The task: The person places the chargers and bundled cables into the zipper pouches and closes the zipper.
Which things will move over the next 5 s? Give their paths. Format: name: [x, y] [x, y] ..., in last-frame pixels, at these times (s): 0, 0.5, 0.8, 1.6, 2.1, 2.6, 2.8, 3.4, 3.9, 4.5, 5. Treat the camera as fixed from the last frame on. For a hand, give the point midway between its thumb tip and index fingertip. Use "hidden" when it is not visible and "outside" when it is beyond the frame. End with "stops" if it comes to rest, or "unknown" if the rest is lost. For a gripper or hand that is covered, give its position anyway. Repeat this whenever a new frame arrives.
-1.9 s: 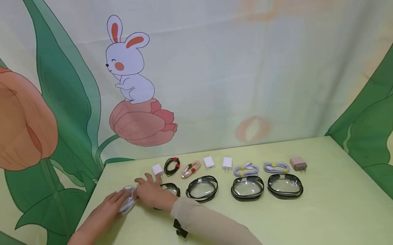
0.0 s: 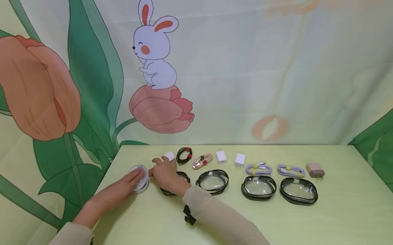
left hand: [141, 175] [142, 177] [143, 175] [141, 174] [142, 174] [140, 171] [140, 171] [139, 170] [139, 171] [139, 173] [167, 176]
right hand: [151, 173] [152, 171] [152, 172] [152, 173] [152, 171] [149, 176] [149, 176] [156, 168] [175, 161] [182, 160] [183, 159]

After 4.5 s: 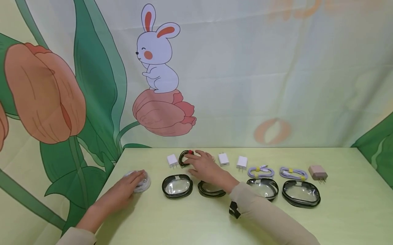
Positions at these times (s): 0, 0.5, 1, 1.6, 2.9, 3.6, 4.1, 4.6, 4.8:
left hand: [142, 176] [169, 179] [176, 181] stops

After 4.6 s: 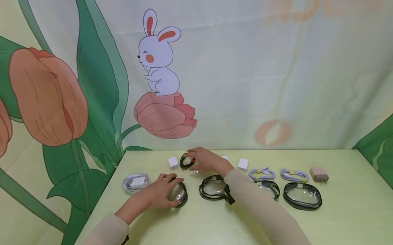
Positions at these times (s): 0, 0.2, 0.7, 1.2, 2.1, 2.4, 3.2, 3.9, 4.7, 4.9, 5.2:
black-rimmed clear zipper pouch: [176, 193] [176, 193] [176, 192] [174, 192] [176, 191] [178, 189] [178, 185] [176, 183] stops
coiled black cable with red ties: [187, 161] [187, 161] [187, 160] [187, 160] [187, 161] [187, 160] [188, 161] [188, 169] [181, 178] stops
left hand: [180, 183] [180, 183] [179, 182] [179, 183] [179, 182] [181, 180] [180, 175] [178, 172] stops
right hand: [184, 159] [183, 157] [183, 156] [183, 156] [183, 158] [184, 157] [185, 158] [185, 165] [178, 174] [179, 174] [181, 177]

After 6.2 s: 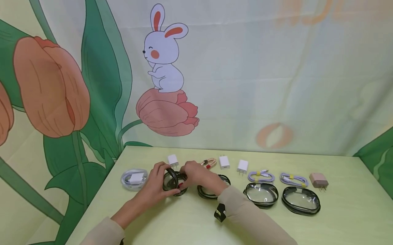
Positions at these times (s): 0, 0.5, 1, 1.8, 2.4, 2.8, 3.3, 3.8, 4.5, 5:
right hand: [179, 176] [178, 174] [179, 175] [175, 161] [169, 156] [171, 155] [172, 154] [173, 153] [174, 155] [173, 160]

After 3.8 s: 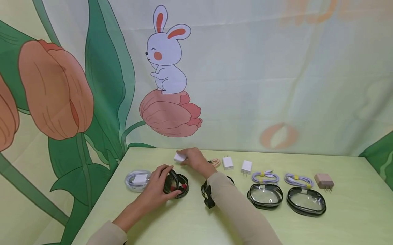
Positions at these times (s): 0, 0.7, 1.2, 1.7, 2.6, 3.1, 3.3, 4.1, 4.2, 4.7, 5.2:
white wall charger: [180, 158] [180, 160] [179, 165] [180, 174] [175, 179] [176, 180] [177, 179] [176, 179] [176, 180] [175, 183] [175, 184]
right hand: [177, 154] [177, 156] [176, 161] [176, 170] [175, 174] [180, 165] [183, 162] [183, 166] [182, 168] [181, 170] [184, 175]

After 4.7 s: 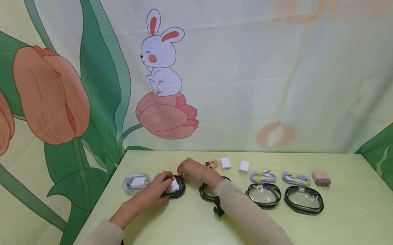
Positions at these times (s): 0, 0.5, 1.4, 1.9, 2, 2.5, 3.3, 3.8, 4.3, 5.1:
right hand: [179, 171] [182, 176] [180, 172] [184, 176] [185, 178] [186, 180] [184, 175] [185, 176] [185, 179] [186, 181]

